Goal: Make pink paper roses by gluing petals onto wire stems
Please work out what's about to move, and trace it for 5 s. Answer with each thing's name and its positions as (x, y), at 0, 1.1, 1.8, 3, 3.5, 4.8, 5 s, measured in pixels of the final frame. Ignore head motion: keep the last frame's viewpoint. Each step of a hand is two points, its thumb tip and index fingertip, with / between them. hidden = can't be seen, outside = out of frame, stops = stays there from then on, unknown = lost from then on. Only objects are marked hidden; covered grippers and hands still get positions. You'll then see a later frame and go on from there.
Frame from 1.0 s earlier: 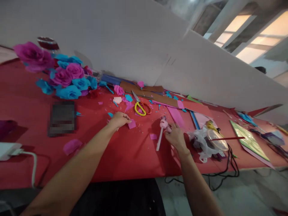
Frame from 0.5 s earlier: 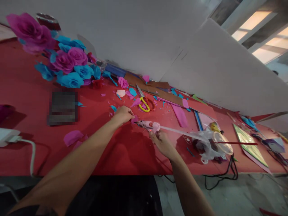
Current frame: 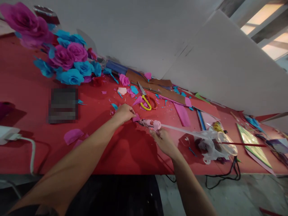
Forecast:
pink hot glue gun: (153, 125) (163, 124) (154, 126) (173, 121) stops
pink paper rosebud on wire stem: (136, 118) (136, 119) (136, 119) (138, 89) (149, 99) (152, 104) (152, 103)
pink paper petal: (158, 134) (158, 134) hidden (153, 104) (157, 103) (151, 107) (151, 107)
left hand: (135, 116)/(134, 116) (135, 116)/(135, 117) (135, 117)/(134, 117) (138, 97)/(140, 102) (149, 107)/(146, 113) (147, 108)/(146, 113) (145, 108)/(146, 112)
right hand: (151, 129)/(148, 131) (157, 128)/(153, 130) (151, 130)/(145, 126) (158, 103)/(155, 104) (162, 103)/(159, 103) (157, 107)/(158, 102) (154, 107)/(156, 102)

